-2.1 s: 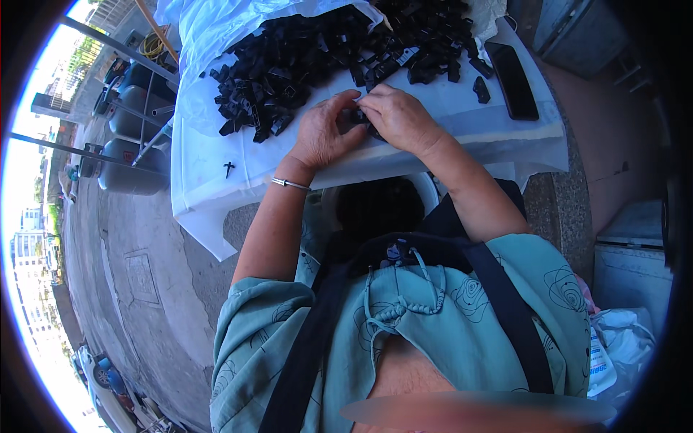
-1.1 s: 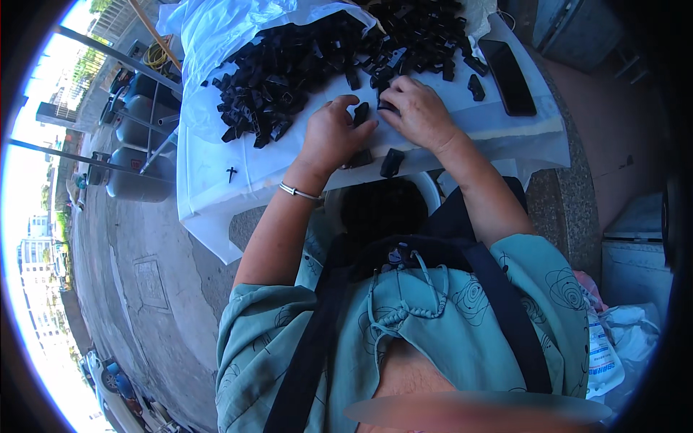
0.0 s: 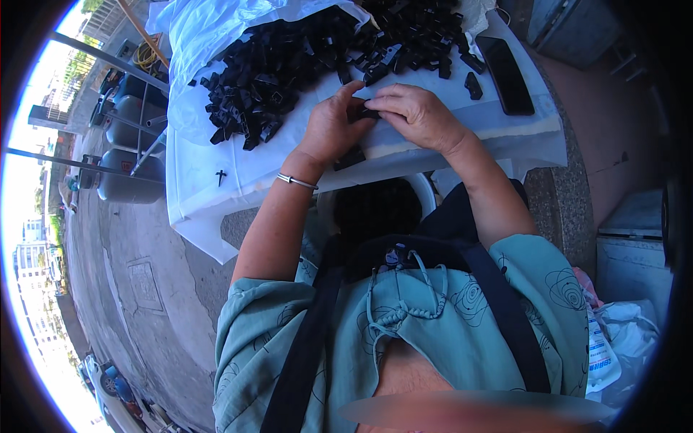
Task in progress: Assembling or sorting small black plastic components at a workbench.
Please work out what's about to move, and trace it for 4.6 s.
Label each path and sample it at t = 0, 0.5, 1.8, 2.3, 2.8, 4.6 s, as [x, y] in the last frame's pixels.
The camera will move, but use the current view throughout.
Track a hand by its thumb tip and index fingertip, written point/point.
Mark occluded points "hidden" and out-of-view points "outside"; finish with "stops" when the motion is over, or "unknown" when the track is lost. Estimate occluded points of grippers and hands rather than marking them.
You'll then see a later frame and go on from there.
black plastic buckle: [360, 109] [368, 112] [369, 148] [369, 148] [369, 148] hidden
black plastic buckle: [344, 75] [351, 76] [350, 115] [361, 114] [361, 114] hidden
black plastic buckle: hidden hidden hidden hidden [323, 116] [340, 125]
left hand: [372, 122]/[366, 89] [351, 82]/[350, 69] [348, 129]/[343, 95] [320, 121]/[298, 90] [323, 132]/[315, 114] [341, 137]/[335, 102]
right hand: [382, 112]/[368, 104] [387, 119]/[373, 110] [373, 120]/[356, 107] [405, 74]/[401, 60] [378, 130]/[376, 123] [358, 125]/[346, 119]

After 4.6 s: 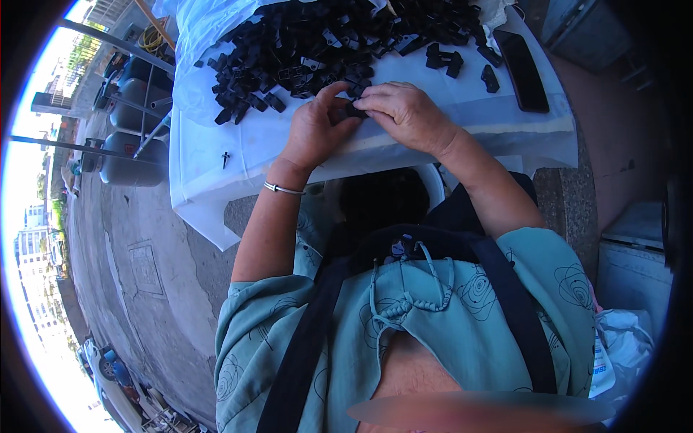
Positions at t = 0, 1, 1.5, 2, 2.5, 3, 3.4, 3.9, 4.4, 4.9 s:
black plastic buckle: [353, 109] [369, 129] [369, 129] hidden hidden hidden hidden hidden hidden hidden
black plastic buckle: hidden [366, 98] [398, 129] [380, 105] [356, 121] [363, 125] [380, 135] [380, 135] hidden hidden
black plastic clip part: hidden hidden hidden hidden [386, 94] [386, 94] [398, 101] [387, 96] [404, 111] [377, 119]
black plastic buckle: hidden [369, 78] [369, 78] [369, 78] [369, 78] [369, 78] [364, 96] [366, 109] [370, 112] [366, 121]
left hand: [353, 122]/[348, 85] [359, 109]/[359, 90] [388, 130]/[394, 113] [379, 115]/[383, 96] [369, 134]/[364, 94] [357, 100]/[360, 79] [365, 105]/[363, 92] [367, 121]/[368, 90] [357, 120]/[356, 114] [361, 131]/[355, 88]
right hand: [372, 110]/[359, 104] [426, 77]/[417, 64] [413, 86]/[400, 71] [429, 70]/[423, 52] [380, 125]/[366, 115] [380, 131]/[372, 120] [401, 103]/[391, 88] [392, 100]/[384, 80] [402, 111]/[394, 95] [380, 116]/[367, 104]

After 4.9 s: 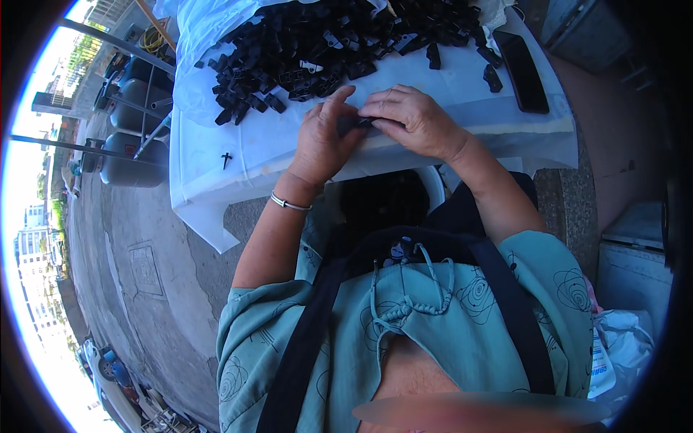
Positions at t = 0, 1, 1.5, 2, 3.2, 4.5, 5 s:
black plastic buckle: [363, 122] [377, 134] stops
black plastic buckle: hidden [375, 89] [380, 97] [381, 100] [393, 117] stops
black plastic clip part: [433, 56] [431, 63] [401, 85] hidden hidden hidden hidden
black plastic buckle: hidden [363, 66] [363, 66] [364, 67] [371, 89] [389, 102] [389, 102]
black plastic clip part: [492, 78] [492, 78] [492, 78] [492, 78] [405, 82] hidden hidden
black plastic clip part: hidden hidden hidden hidden hidden [410, 68] [427, 85]
left hand: [358, 132]/[352, 90] [366, 98]/[361, 77] [369, 110]/[375, 82] [363, 92]/[364, 65] [359, 111]/[374, 94] [360, 106]/[363, 93] [356, 108]/[358, 100]
right hand: [377, 117]/[363, 106] [423, 66]/[421, 49] [403, 92]/[392, 72] [388, 106]/[377, 89] [412, 90]/[402, 67] [400, 70]/[403, 61] [419, 86]/[431, 81]

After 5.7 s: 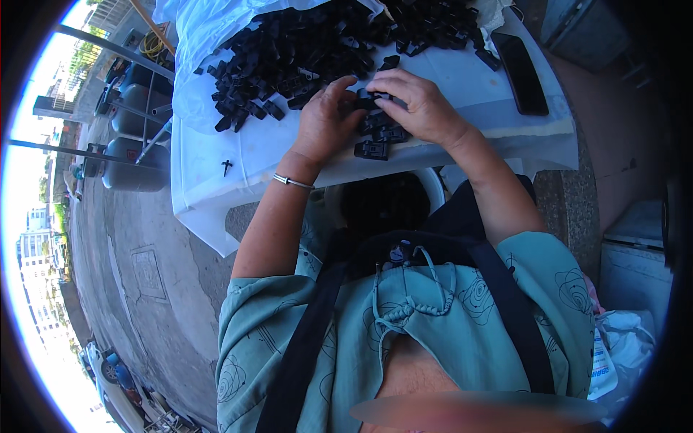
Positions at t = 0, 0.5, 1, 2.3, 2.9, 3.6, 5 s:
black plastic buckle: hidden hidden [364, 94] [383, 110] [383, 110] [383, 110] hidden
black plastic clip part: [388, 65] [388, 65] [398, 90] hidden hidden hidden hidden
black plastic buckle: hidden hidden hidden hidden hidden [321, 118] [343, 130]
left hand: [359, 114]/[354, 82] [354, 101]/[355, 76] [354, 90]/[350, 81] [321, 106]/[302, 71] [346, 108]/[339, 77] [328, 125]/[324, 110] [352, 142]/[346, 104]
right hand: [381, 103]/[369, 88] [381, 101]/[371, 86] [398, 96]/[397, 87] [397, 86]/[387, 66] [415, 72]/[409, 55] [394, 105]/[377, 89] [363, 132]/[349, 121]

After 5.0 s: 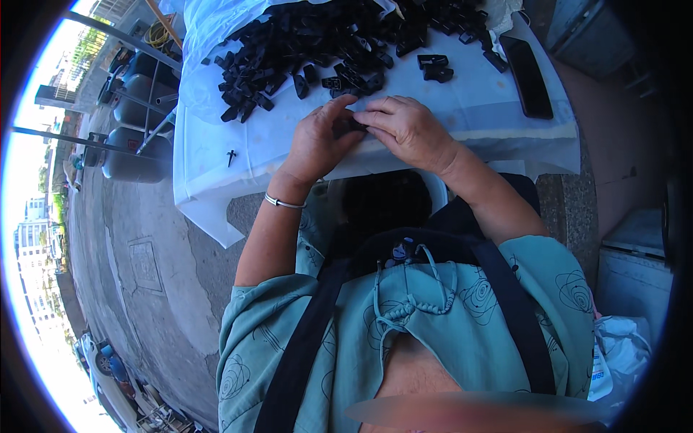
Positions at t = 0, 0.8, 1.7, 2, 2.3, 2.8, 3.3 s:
black plastic buckle: [353, 123] [385, 142] [385, 142] [385, 142] hidden hidden hidden
black plastic buckle: hidden [343, 105] [361, 111] [357, 112] [373, 116] [387, 143] [387, 143]
black plastic clip part: [439, 74] [421, 81] [377, 104] [372, 104] hidden hidden hidden
black plastic clip part: [432, 61] [432, 61] [432, 61] [432, 61] [432, 61] [417, 81] [422, 77]
black plastic buckle: hidden hidden hidden hidden [345, 90] [339, 102] [376, 105]
left hand: [359, 136]/[355, 99] [344, 111]/[336, 101] [367, 122]/[362, 91] [366, 124]/[360, 94] [352, 101]/[343, 71] [345, 108]/[342, 92] [374, 118]/[377, 102]
right hand: [371, 127]/[358, 115] [423, 81]/[425, 73] [385, 115]/[371, 104] [380, 117]/[365, 106] [386, 115]/[376, 101] [417, 79]/[404, 61] [434, 86]/[418, 71]

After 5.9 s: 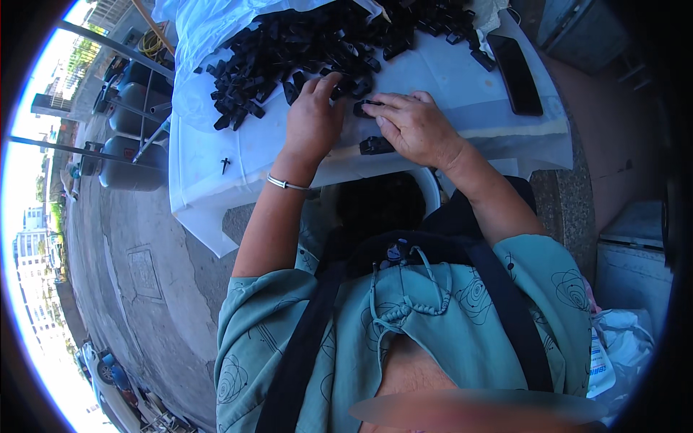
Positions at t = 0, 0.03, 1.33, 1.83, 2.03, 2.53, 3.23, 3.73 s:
black plastic buckle: [366, 108] [365, 111] [368, 147] stops
black plastic buckle: hidden hidden [346, 105] [352, 113] [351, 113] [359, 114] [354, 117] [360, 118]
left hand: [342, 103]/[339, 78] [342, 102]/[340, 78] [339, 117]/[334, 100] [355, 125]/[351, 93] [355, 125]/[351, 93] [356, 128]/[351, 95] [354, 129]/[348, 97] [346, 117]/[342, 92]
right hand: [382, 122]/[368, 108] [381, 123]/[368, 109] [386, 111]/[386, 107] [377, 113]/[361, 97] [370, 114]/[355, 101] [375, 112]/[361, 96] [371, 123]/[357, 109] [373, 122]/[359, 110]

